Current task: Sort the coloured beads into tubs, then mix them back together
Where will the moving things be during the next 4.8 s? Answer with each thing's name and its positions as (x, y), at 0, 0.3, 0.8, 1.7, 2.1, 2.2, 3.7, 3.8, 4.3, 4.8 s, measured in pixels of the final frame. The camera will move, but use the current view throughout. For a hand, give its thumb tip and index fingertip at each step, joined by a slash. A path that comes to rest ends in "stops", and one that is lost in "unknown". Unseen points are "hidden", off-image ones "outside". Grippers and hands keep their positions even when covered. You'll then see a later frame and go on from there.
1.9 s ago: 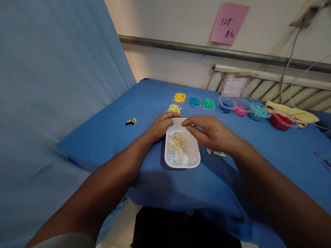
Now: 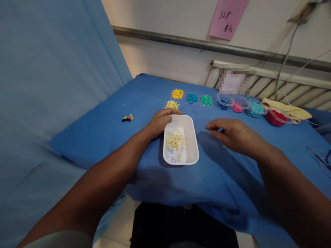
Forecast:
small clear tub of pale yellow beads: (172, 105) (172, 105) (172, 105) (179, 106) (178, 105) (177, 105) hidden hidden (177, 101) (178, 99)
left hand: (172, 123)/(180, 116) (176, 121)/(183, 116) (170, 113)/(161, 106) (175, 114)/(165, 106) (172, 114)/(164, 101) (171, 114)/(163, 101) (181, 128)/(188, 112) (175, 119)/(182, 97) (169, 107)/(159, 101) (181, 100)/(171, 94)
right hand: (210, 133)/(205, 133) (224, 147)/(219, 149) (209, 122)/(207, 122) (209, 124)/(207, 125) stops

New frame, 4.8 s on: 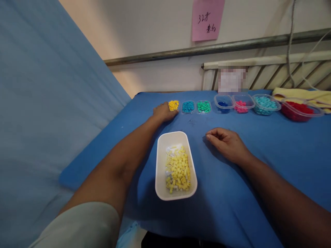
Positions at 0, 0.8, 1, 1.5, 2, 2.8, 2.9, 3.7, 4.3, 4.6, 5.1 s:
small clear tub of pale yellow beads: (155, 120) (147, 121) stops
small clear tub of bright yellow beads: (173, 106) (173, 101) (167, 106) (163, 152) (171, 133) (174, 106) (169, 108) (162, 110) stops
clear tub of pink beads: (243, 104) (243, 104) (243, 104) (243, 104) (243, 104) (243, 104) (243, 104) (243, 104) (242, 101) (254, 105) (209, 132)
left hand: (179, 111)/(168, 106) (174, 107)/(168, 98) (165, 116)/(163, 102) (152, 167)/(166, 143) (159, 147)/(179, 133) (177, 109)/(168, 105) (174, 111)/(166, 109) (172, 128)/(175, 129) (173, 121)/(179, 127) (178, 126)/(184, 130) (178, 127)/(186, 132)
right hand: (207, 136)/(205, 138) (207, 135)/(206, 137) (207, 135)/(207, 138) (208, 139)/(206, 140) (208, 139)/(205, 140) (207, 135)/(204, 136) (207, 134)/(204, 136) (211, 130)/(211, 127) (237, 105)/(242, 112) (252, 114)/(260, 117) (221, 152)/(227, 146)

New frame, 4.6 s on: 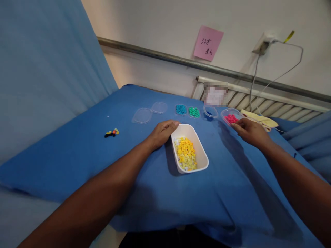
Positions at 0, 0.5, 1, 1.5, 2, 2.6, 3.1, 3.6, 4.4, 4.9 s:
small clear tub of pale yellow beads: (142, 116) (142, 116) (142, 116) (142, 116) (142, 116) (143, 115) (147, 113) (169, 106) stops
clear tub of pink beads: (232, 118) (206, 132) (203, 130) (212, 121) (202, 125) (210, 127) (215, 128) stops
left hand: (181, 123)/(182, 129) (181, 124)/(182, 131) (180, 123)/(182, 131) (180, 123)/(181, 131) (172, 118)/(177, 128) (149, 122)/(144, 122) (144, 120)/(143, 123) (163, 113)/(162, 113) (183, 113)/(172, 106) (175, 116)/(172, 107)
right hand: (231, 124)/(235, 128) (217, 147)/(220, 143) (223, 147)/(220, 153) (222, 138)/(219, 134) (203, 133)/(204, 131) (211, 131)/(211, 132) (213, 134)/(211, 133) (213, 133)/(209, 132) stops

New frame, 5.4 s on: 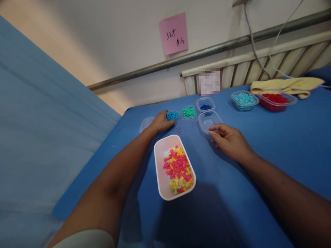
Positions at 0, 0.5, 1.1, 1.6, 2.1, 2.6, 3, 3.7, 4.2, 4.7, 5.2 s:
small clear tub of teal-blue beads: (172, 116) (157, 132) (164, 151) (167, 151) (144, 116) (149, 121) (151, 121) (149, 122) stops
small clear tub of green beads: (189, 112) (189, 112) (189, 112) (189, 112) (189, 112) (189, 112) (189, 112) (189, 112) (189, 113) (176, 124) (175, 124)
left hand: (174, 122)/(167, 110) (158, 142)/(154, 119) (157, 155)/(167, 146) (156, 156)/(171, 144) (146, 127)/(140, 103) (155, 122)/(144, 122) (155, 122)/(145, 123) (165, 118)/(157, 114) (186, 120)/(187, 119) (174, 129)/(169, 120) (175, 131)/(172, 116)

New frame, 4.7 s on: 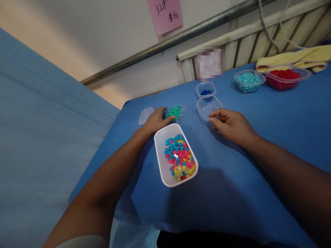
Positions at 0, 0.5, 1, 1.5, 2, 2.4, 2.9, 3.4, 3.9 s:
small clear tub of green beads: (174, 114) (174, 113) (154, 127) (167, 152) (150, 127) (144, 114) (148, 112) (149, 111) (145, 116)
left hand: (172, 118)/(167, 110) (174, 121)/(169, 105) (154, 140)/(153, 114) (154, 157)/(173, 141) (144, 141)/(149, 116) (147, 114)/(137, 112) (153, 116)/(142, 114) (153, 112)/(150, 109) (155, 112)/(160, 115)

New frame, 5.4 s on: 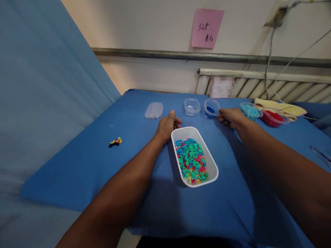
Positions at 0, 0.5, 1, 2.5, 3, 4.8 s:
clear tub of dark blue beads: hidden (213, 118) (200, 141) (211, 108) (199, 108) (198, 106)
left hand: (174, 109)/(181, 125) (174, 109)/(181, 124) (175, 110)/(182, 125) (175, 110)/(182, 125) (175, 110)/(182, 123) (182, 113)/(184, 115)

